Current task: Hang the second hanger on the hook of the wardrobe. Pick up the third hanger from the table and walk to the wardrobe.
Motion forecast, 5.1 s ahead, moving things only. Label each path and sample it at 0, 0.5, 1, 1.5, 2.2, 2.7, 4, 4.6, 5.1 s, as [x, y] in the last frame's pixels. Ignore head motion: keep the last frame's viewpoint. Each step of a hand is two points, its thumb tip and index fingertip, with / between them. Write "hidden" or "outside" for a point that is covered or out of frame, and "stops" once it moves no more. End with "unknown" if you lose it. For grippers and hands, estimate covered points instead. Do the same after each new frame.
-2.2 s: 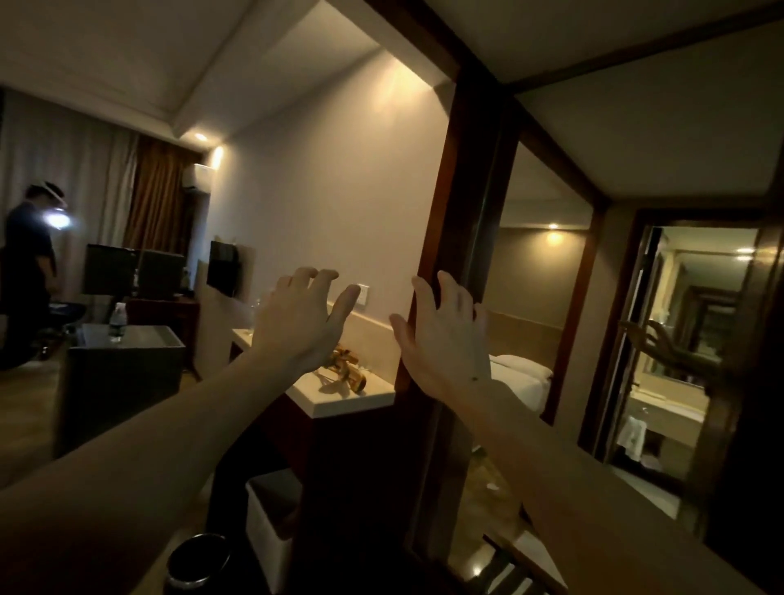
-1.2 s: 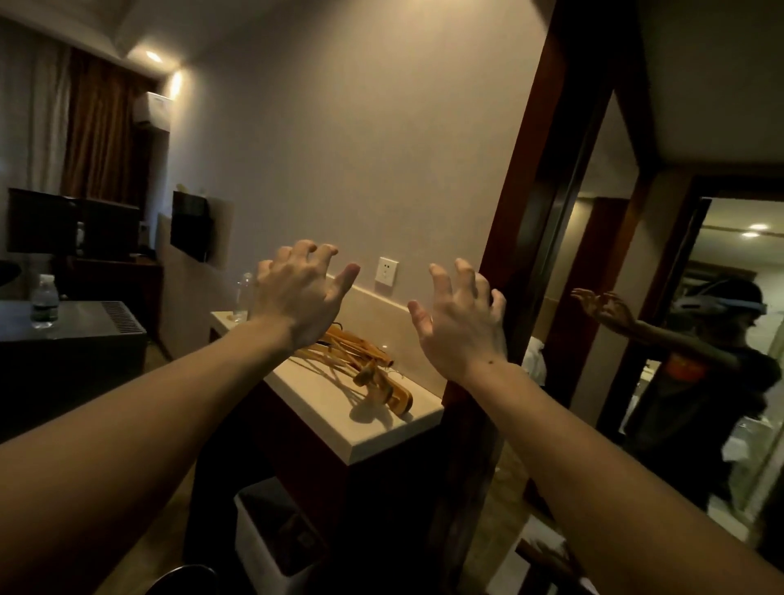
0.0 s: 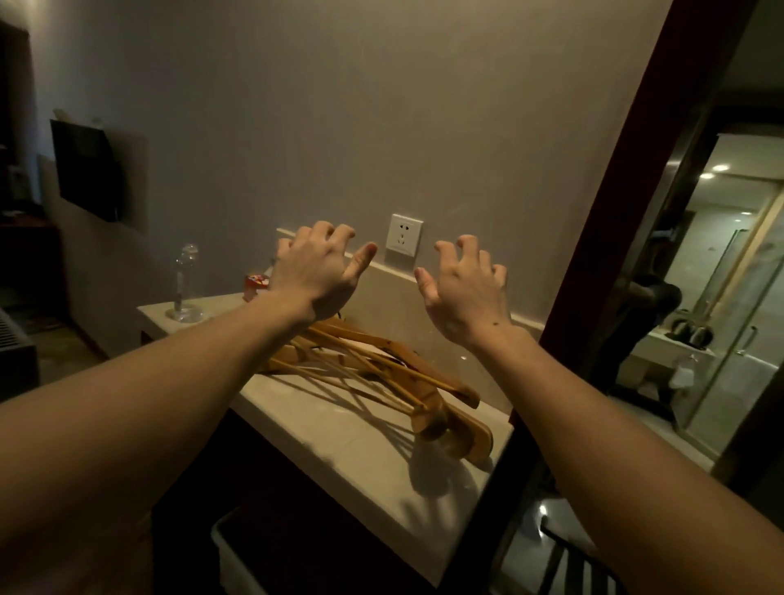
wooden hanger with notched arms: [392, 351] [392, 351] [392, 351] [381, 340] [389, 332] [387, 276] hidden hidden hidden
left hand: [373, 243]/[351, 234] [363, 251]/[351, 255] [374, 285]/[364, 298] [380, 316]/[370, 331] [382, 317]/[365, 338] [373, 260]/[367, 289] outside unknown
right hand: [416, 268]/[436, 249] [395, 280]/[415, 272] [395, 309]/[419, 311] [400, 326]/[416, 340] [402, 341]/[412, 352] [408, 281]/[419, 307] unknown

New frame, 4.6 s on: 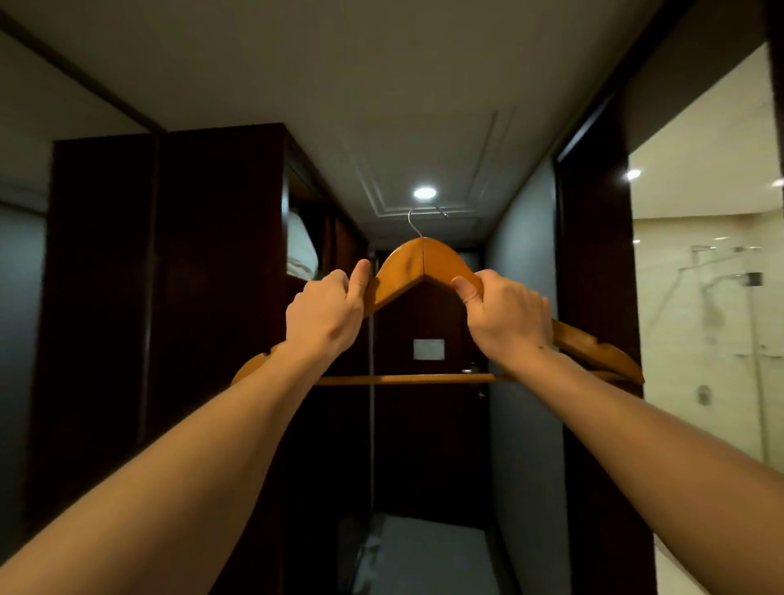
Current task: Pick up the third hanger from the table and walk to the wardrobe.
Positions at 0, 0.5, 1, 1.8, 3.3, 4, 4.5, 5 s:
wooden hanger with notched arms: [423, 261] [401, 268] [420, 255] [426, 276] [398, 290] [384, 298] [361, 299] [346, 299]
left hand: [365, 260]/[353, 299] [356, 262]/[347, 294] [385, 251]/[373, 274] [401, 272]/[393, 290] [381, 285]/[372, 293] [368, 294]/[358, 301] [347, 294]/[334, 298] [335, 295]/[323, 301]
right hand: [459, 273]/[471, 286] [431, 278]/[447, 297] [442, 261]/[454, 267] [441, 280]/[449, 283] [406, 292]/[411, 291] [388, 300]/[389, 299] [363, 300]/[363, 301] [345, 301]/[342, 301]

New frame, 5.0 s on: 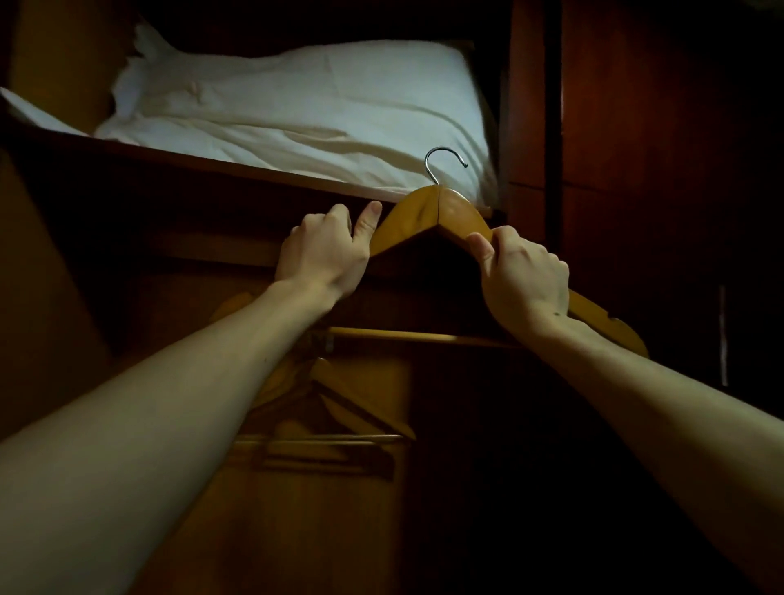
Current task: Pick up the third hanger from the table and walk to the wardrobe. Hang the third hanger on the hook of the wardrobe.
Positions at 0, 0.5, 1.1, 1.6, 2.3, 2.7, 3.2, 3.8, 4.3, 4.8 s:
wooden hanger with notched arms: [439, 210] [378, 274] [322, 365] [305, 375] [303, 357] [310, 369] [312, 372] [318, 382] stops
left hand: [375, 200]/[351, 235] [294, 253]/[260, 289] [262, 290]/[231, 312] [257, 335]/[233, 321] [241, 335]/[222, 324] [233, 336]/[215, 324] [239, 338]/[219, 329] [253, 333]/[230, 324] [247, 362]/[210, 345] outside
right hand: [475, 229]/[493, 238] [403, 292]/[414, 289] [348, 379]/[363, 377] [327, 389]/[344, 391] [324, 372]/[339, 376] [332, 382]/[346, 389] [335, 378]/[346, 384] [349, 356]/[367, 339] [314, 389]/[329, 358] outside/[40, 411]

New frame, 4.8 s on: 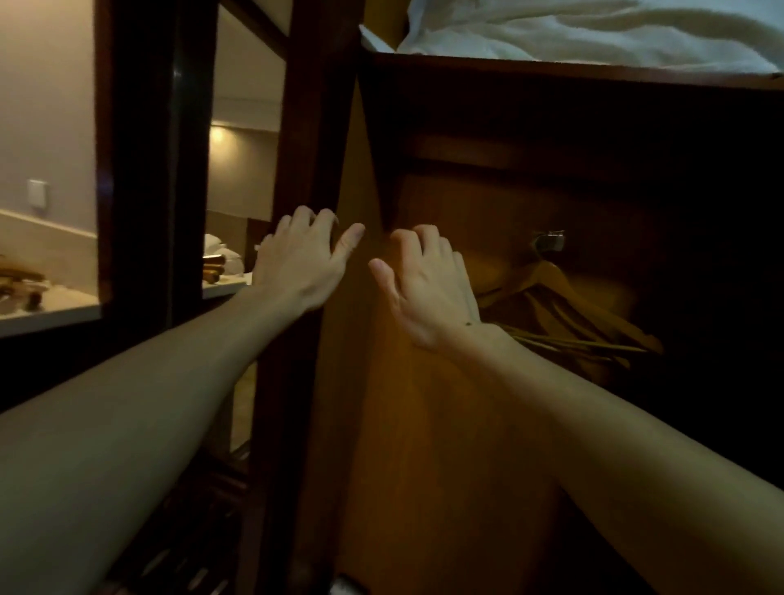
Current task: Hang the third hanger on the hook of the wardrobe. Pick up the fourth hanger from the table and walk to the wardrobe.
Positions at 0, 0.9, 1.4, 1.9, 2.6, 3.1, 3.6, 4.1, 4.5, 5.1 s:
left hand: [358, 225]/[333, 221] outside outside outside outside outside outside [17, 231]/[25, 246] [32, 253]/[33, 269] [28, 253]/[13, 268]
right hand: [375, 257]/[393, 233] outside/[1, 262] outside/[24, 222] outside outside outside [0, 233]/[17, 244] [15, 245]/[21, 256] [19, 262]/[28, 274] [19, 266]/[30, 276]

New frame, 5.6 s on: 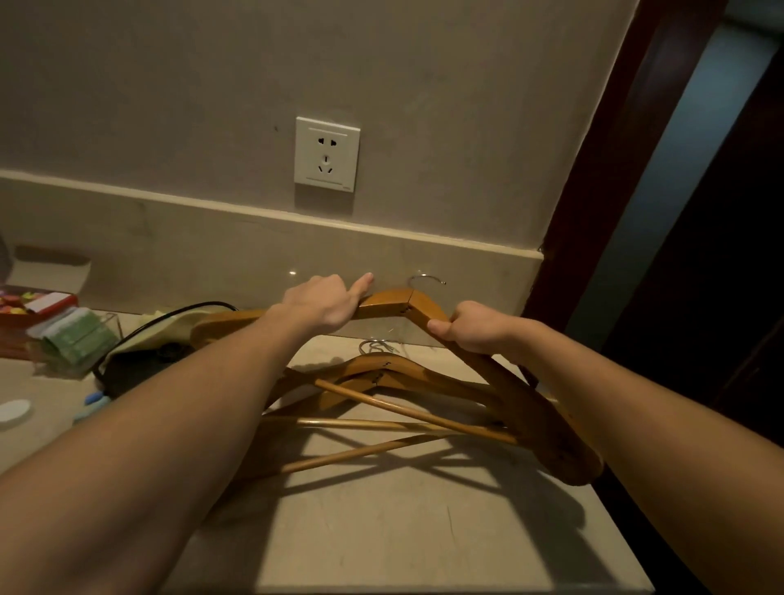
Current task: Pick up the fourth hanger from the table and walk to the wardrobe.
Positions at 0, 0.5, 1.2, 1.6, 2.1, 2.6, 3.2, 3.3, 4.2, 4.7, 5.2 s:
wooden hanger with broad rounded shoulders: [408, 304] [469, 236] hidden hidden hidden hidden hidden hidden hidden hidden hidden
left hand: [373, 275]/[344, 316] [412, 205]/[384, 266] unknown
right hand: [425, 319]/[442, 341] [500, 247]/[507, 276] unknown

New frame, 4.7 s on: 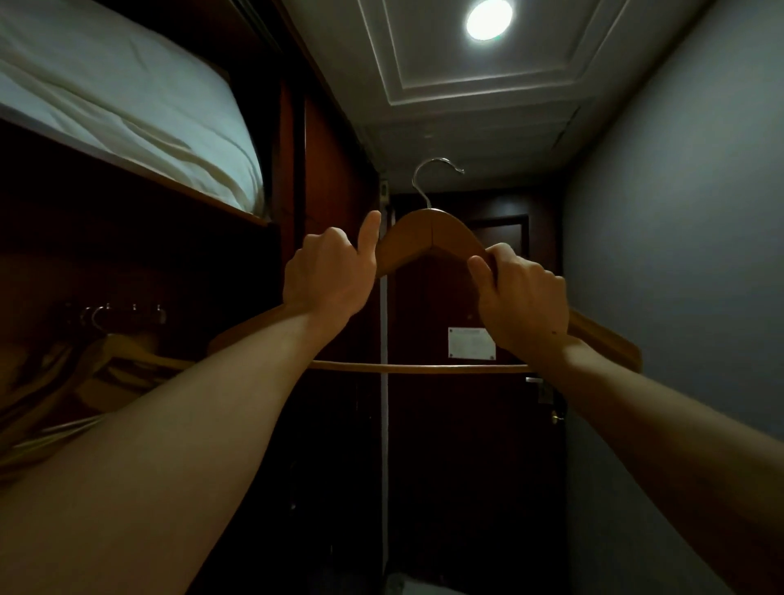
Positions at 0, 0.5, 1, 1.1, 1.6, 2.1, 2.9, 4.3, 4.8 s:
wooden hanger with broad rounded shoulders: [430, 232] [399, 244] [343, 250] [330, 253] [265, 258] [220, 273] [160, 324] [134, 349] [123, 354]
left hand: [372, 212]/[351, 262] [360, 228]/[333, 261] [318, 230]/[282, 264] [306, 233]/[270, 269] [234, 236]/[203, 281] [194, 255]/[163, 292] [141, 263]/[82, 267] [106, 273]/[41, 280] [92, 277]/[22, 287]
right hand: [469, 254]/[482, 255] [427, 258]/[434, 269] [366, 262]/[366, 275] [354, 266]/[352, 278] [284, 274]/[287, 294] [237, 287]/[242, 303] [187, 331]/[191, 342] [157, 357]/[168, 369] [148, 365]/[161, 370]

